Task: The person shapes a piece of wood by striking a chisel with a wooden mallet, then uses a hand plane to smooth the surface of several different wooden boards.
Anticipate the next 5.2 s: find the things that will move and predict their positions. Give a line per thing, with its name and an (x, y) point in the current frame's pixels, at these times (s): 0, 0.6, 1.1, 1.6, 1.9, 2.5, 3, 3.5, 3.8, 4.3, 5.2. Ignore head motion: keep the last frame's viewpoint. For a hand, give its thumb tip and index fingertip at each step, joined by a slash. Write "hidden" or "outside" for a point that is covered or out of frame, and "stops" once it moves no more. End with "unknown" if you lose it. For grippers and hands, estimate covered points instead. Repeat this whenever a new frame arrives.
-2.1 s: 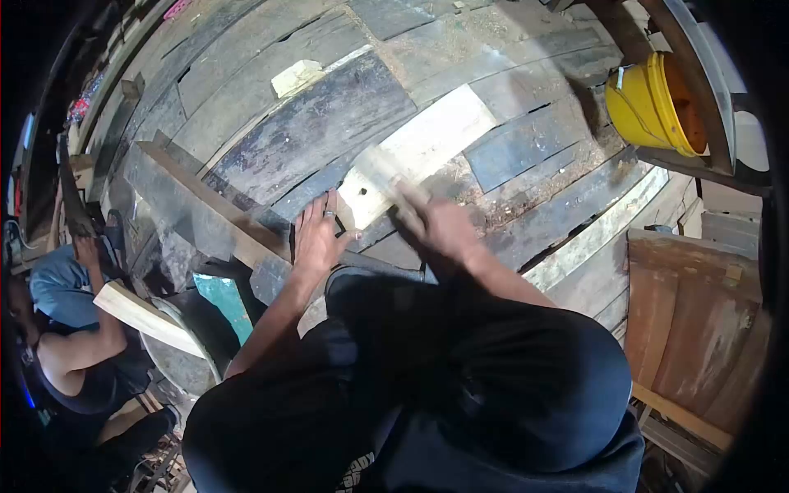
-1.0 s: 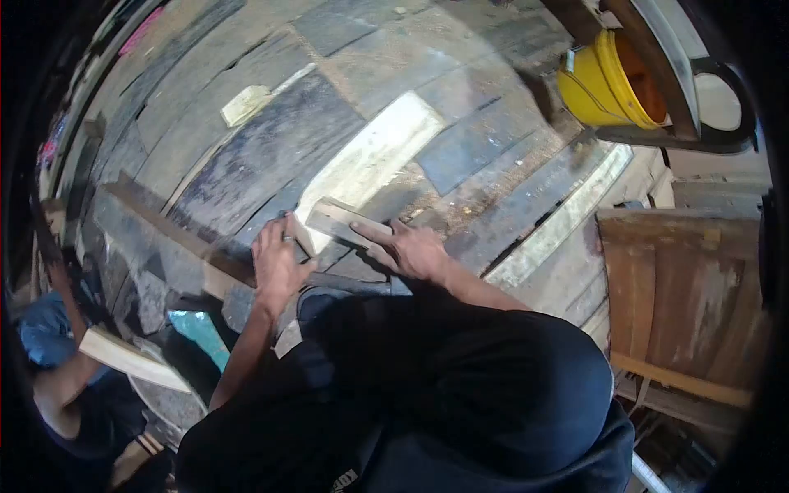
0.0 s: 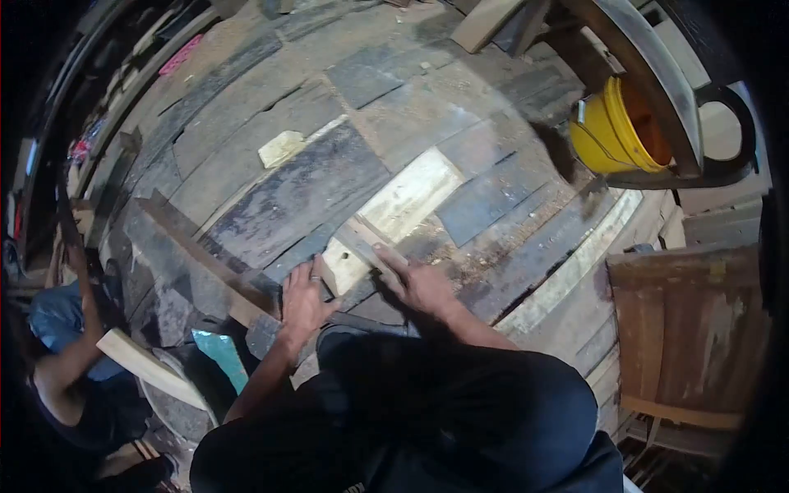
flat wooden sanding block: (371, 249) (403, 220) (424, 202) (420, 207) (356, 278) (373, 274) (401, 232) (415, 227) (370, 268) (366, 264) (395, 221)
right hand: (391, 269)/(387, 238) (416, 247)/(416, 219) (425, 230)/(428, 200) (424, 235)/(430, 208) (385, 295)/(378, 265) (400, 290)/(388, 263) (419, 260)/(417, 232) (425, 258)/(429, 227) (394, 292)/(390, 262) (386, 288)/(380, 259) (400, 254)/(402, 221)

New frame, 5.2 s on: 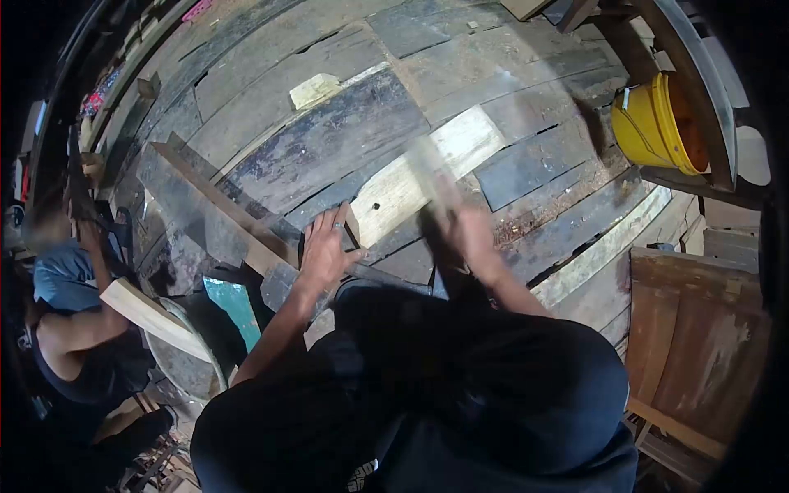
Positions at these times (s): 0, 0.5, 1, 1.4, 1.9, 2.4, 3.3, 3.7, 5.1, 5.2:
flat wooden sanding block: (434, 175) (432, 171) (424, 180) (478, 160) (499, 157) (493, 158) (403, 218) (388, 230) (453, 171) (395, 227)
right hand: (435, 210)/(441, 176) (435, 211)/(438, 178) (429, 218)/(431, 189) (465, 193)/(476, 162) (478, 189)/(495, 162) (477, 195)/(493, 165) (423, 241)/(415, 214) (408, 250)/(400, 218) (451, 212)/(458, 180) (420, 250)/(417, 217)

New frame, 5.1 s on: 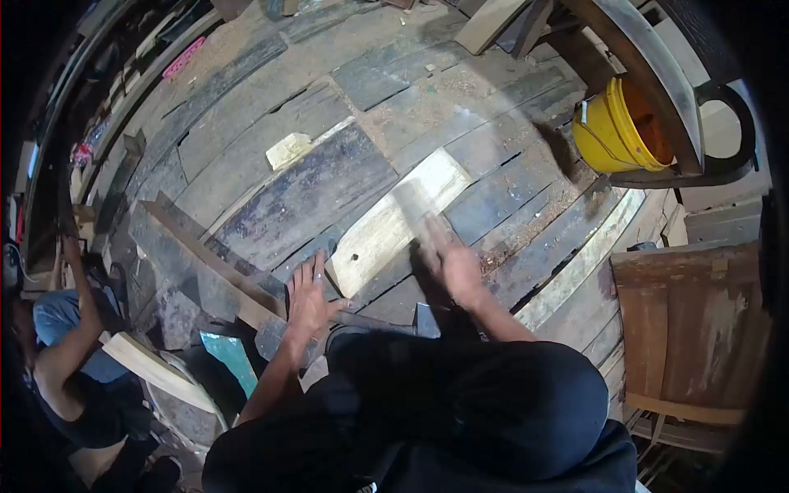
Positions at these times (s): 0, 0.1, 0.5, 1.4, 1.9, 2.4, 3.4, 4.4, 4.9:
flat wooden sanding block: (423, 216) (374, 274) (410, 222) (433, 199) (429, 204) (434, 204) (448, 189) (456, 186) (446, 189)
left hand: (347, 306)/(319, 250) (346, 305)/(322, 252) (346, 304)/(324, 255) (342, 300)/(321, 258) (339, 296)/(321, 260) (339, 300)/(322, 257) (339, 300)/(323, 255) (342, 303)/(351, 271) (344, 303)/(350, 272)
right hand: (425, 254)/(428, 223) (400, 293)/(393, 263) (413, 263)/(415, 230) (425, 231)/(435, 202) (421, 238)/(428, 208) (431, 239)/(433, 209) (435, 221)/(446, 193) (444, 216)/(457, 184) (440, 222)/(445, 189)

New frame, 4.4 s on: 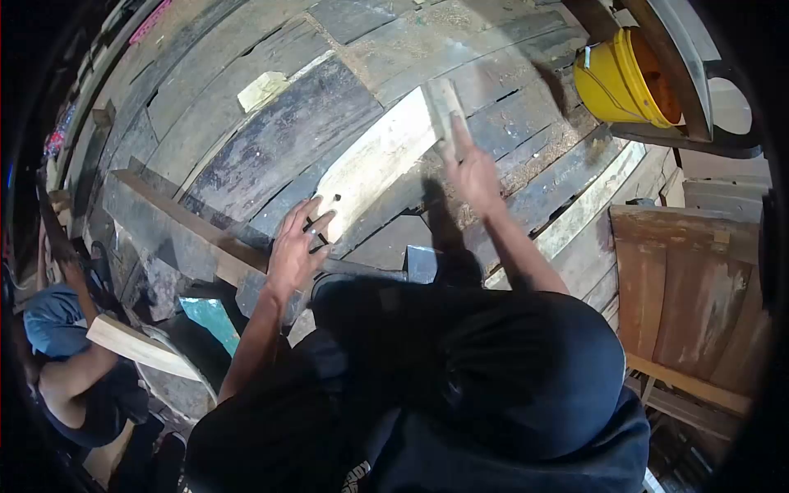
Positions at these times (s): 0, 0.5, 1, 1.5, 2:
flat wooden sanding block: (449, 118) (438, 122) (432, 127) (435, 145) (429, 157)
right hand: (436, 151)/(450, 117) (431, 157)/(437, 122) (430, 166)/(433, 134) (434, 186)/(437, 152) (432, 198)/(437, 162)

